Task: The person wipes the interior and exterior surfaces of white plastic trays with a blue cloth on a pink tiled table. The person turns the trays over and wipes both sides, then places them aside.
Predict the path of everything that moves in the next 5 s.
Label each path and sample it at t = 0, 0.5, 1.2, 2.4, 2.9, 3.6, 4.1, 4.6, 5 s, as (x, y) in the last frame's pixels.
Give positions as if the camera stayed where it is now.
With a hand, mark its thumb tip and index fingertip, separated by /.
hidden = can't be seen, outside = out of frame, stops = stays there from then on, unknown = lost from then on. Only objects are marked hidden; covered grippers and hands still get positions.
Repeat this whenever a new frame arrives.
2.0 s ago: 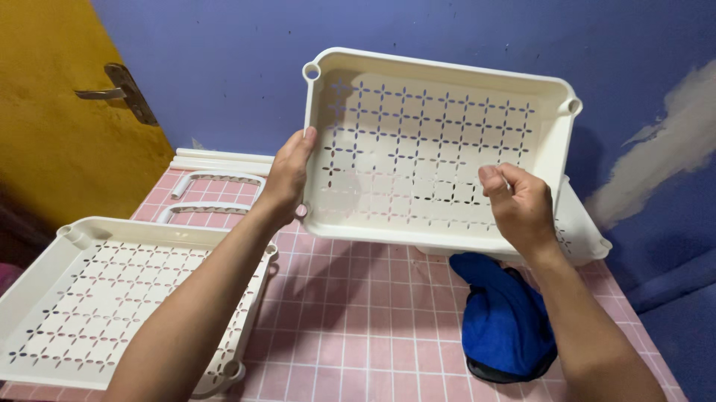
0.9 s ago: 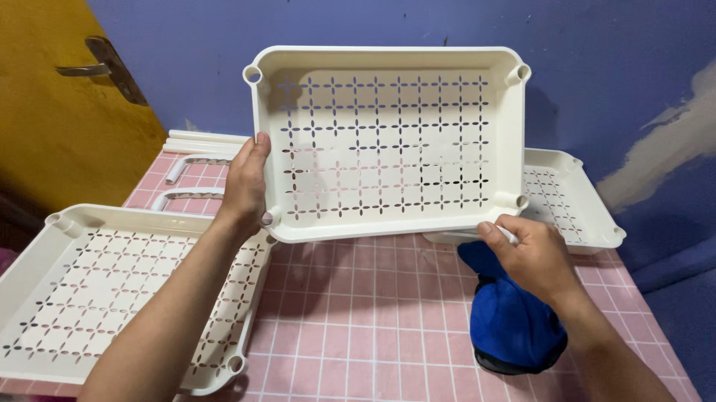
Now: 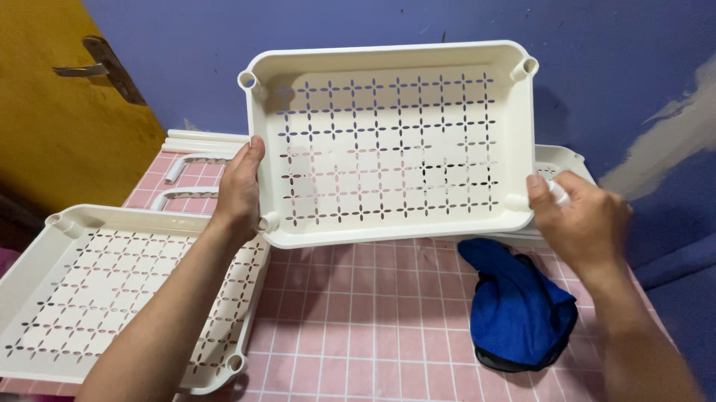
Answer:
white perforated plastic tray: (390, 145) (400, 148) (390, 161) (380, 145) (395, 147) (414, 156) (400, 155) (413, 157) (419, 157)
blue cloth with black trim: (519, 307) (519, 307) (519, 307) (519, 307) (501, 330) (485, 214) (417, 186) (422, 195) (374, 202)
small white spray bottle: (557, 193) (405, 231) (540, 138) hidden (537, 221) hidden hidden hidden hidden
left hand: (253, 137)/(282, 137) (266, 139)/(293, 146) (260, 148)/(288, 153) (248, 139)/(275, 140) (264, 140)/(292, 147) (274, 150)/(307, 158) (271, 150)/(302, 161) (278, 151)/(308, 157) (279, 149)/(313, 157)
right hand: (531, 183)/(548, 204) (381, 228)/(408, 247) (523, 124)/(524, 156) (522, 208)/(537, 202) (488, 295)/(483, 272) (478, 143)/(496, 118) (426, 201)/(395, 169) (406, 160)/(408, 130) (356, 194)/(332, 181)

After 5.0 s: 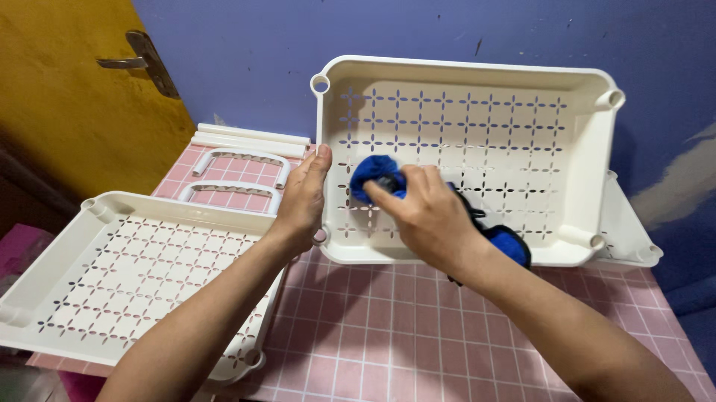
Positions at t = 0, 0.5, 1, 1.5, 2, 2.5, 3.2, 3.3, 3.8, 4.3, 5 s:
white perforated plastic tray: (463, 163) (463, 170) (475, 174) (469, 170) (491, 185) (476, 164) (483, 171) (477, 167) (485, 172) (475, 169) (478, 164)
blue cloth with black trim: (439, 210) (462, 181) (423, 193) (444, 229) (391, 193) (380, 234) (461, 267) (492, 271) (413, 288) (411, 282) (412, 281)
left hand: (320, 146)/(351, 156) (321, 156)/(355, 162) (320, 152)/(353, 160) (320, 151)/(353, 165) (335, 159)/(366, 168) (316, 152)/(350, 166) (319, 154)/(353, 163) (316, 151)/(350, 157) (325, 150)/(360, 158) (323, 153)/(358, 164) (319, 149)/(356, 160)
right hand: (394, 197)/(370, 181) (433, 126)/(435, 99) (366, 196)/(338, 175) (417, 255)/(379, 251) (372, 138)/(375, 100) (352, 249)/(337, 209) (443, 285)/(403, 255) (464, 283)/(440, 264) (362, 276)/(343, 230) (376, 280)/(342, 246) (373, 277)/(341, 248)

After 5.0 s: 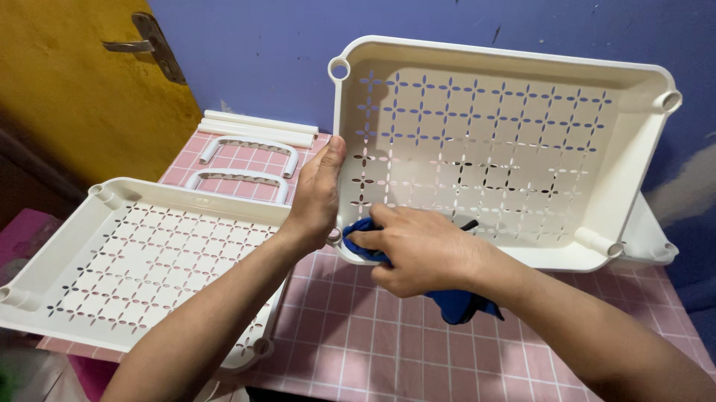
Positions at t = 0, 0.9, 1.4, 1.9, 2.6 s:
white perforated plastic tray: (494, 156) (476, 155) (485, 159) (473, 161) (464, 164)
blue cloth with black trim: (427, 274) (426, 239) (500, 269) (475, 236) (559, 226)
left hand: (331, 138)/(368, 151) (327, 136)/(359, 143) (319, 139)/(353, 154) stops
right hand: (384, 269)/(351, 240) (405, 222)/(394, 185) (470, 243)/(455, 224) (411, 253)/(383, 238) (558, 161)/(562, 138)

